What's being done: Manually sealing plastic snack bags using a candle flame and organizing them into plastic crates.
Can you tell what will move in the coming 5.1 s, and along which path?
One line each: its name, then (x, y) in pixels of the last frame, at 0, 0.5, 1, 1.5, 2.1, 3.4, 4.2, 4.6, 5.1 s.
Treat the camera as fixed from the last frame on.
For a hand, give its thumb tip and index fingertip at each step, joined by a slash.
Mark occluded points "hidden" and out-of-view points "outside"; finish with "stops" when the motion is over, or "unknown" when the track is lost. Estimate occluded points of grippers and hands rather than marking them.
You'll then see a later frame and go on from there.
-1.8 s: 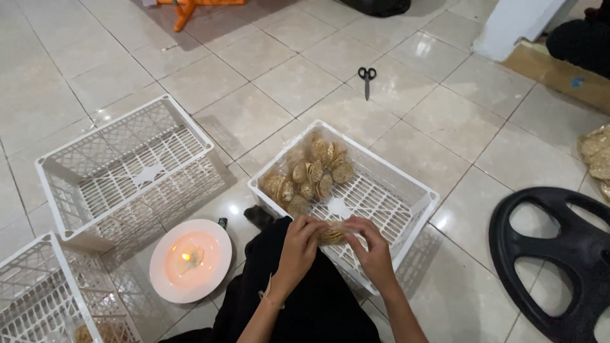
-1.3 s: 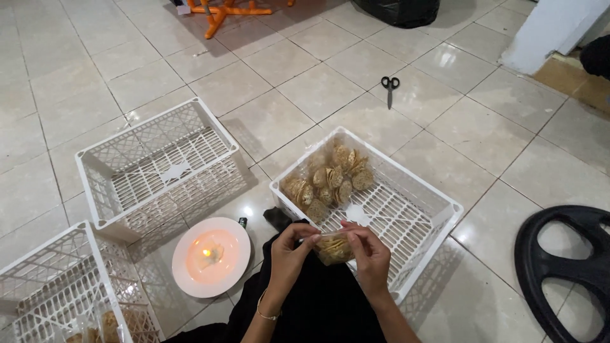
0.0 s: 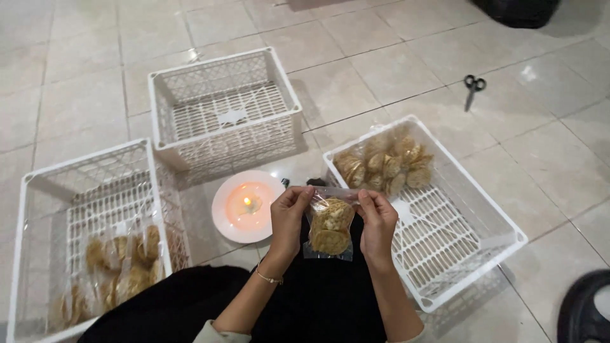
clear plastic bag of round crackers: (331, 225) (291, 229) (257, 236) (248, 247) (241, 245) (243, 241) (245, 240) (246, 239) (250, 239)
left hand: (310, 187)/(316, 193) (268, 194)/(275, 198) (229, 206)/(237, 211) (218, 221)/(226, 226) (212, 225)/(219, 228) (211, 220)/(219, 225) (215, 218)/(221, 222) (218, 217)/(223, 220) (220, 216)/(226, 219)
right hand: (364, 191)/(353, 194) (316, 196)/(311, 196) (271, 203)/(269, 206) (254, 214)/(253, 217) (242, 215)/(242, 217) (244, 212)/(244, 215) (247, 212)/(247, 214) (249, 212)/(248, 212) (255, 211)/(253, 212)

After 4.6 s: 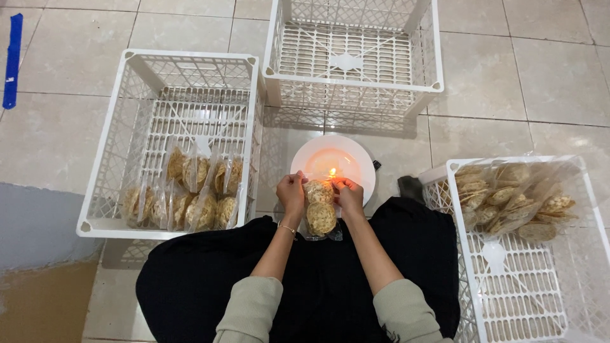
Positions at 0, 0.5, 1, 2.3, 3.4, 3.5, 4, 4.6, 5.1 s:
clear plastic bag of round crackers: (320, 208) (323, 208) (320, 209) (376, 227) (458, 295) (461, 300) (469, 309) (489, 325) outside
left hand: (301, 172)/(304, 178) (303, 173)/(308, 178) (300, 173)/(304, 179) (358, 178)/(365, 190) (453, 232)/(455, 246) (456, 234)/(458, 249) (465, 242)/(469, 256) (494, 260)/(492, 275) (532, 287)/(528, 300)
right hand: (333, 180)/(332, 180) (338, 181)/(335, 181) (335, 181)/(332, 182) (411, 206)/(407, 205) (542, 293)/(530, 280) (537, 292)/(530, 277) (525, 291)/(513, 286) (543, 309)/(543, 291) (579, 341)/(559, 333)

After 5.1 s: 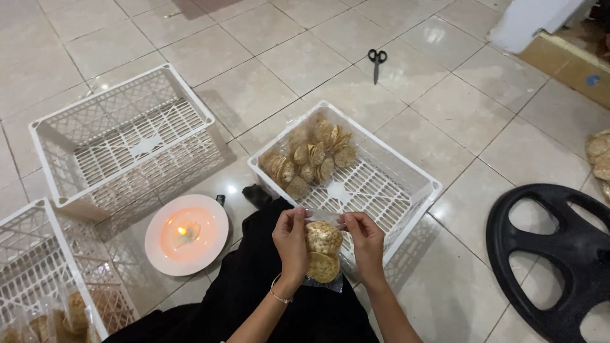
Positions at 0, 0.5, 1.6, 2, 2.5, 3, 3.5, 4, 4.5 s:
clear plastic bag of round crackers: (323, 250) (346, 254) (350, 259) (352, 261) (353, 258) (346, 255) (341, 253) (337, 253) (312, 248)
left hand: (301, 207)/(309, 215) (327, 211)/(335, 220) (333, 217)/(341, 227) (333, 218)/(340, 228) (332, 217)/(338, 227) (320, 214)/(327, 223) (316, 212)/(322, 224) (313, 211)/(321, 220) (282, 210)/(291, 219)
right hand: (348, 214)/(341, 218) (362, 219)/(360, 218) (371, 225)/(375, 215) (371, 228)/(374, 217) (374, 225)/(377, 220) (376, 220)/(380, 217) (360, 219)/(362, 216) (360, 217)/(364, 216) (327, 214)/(326, 215)

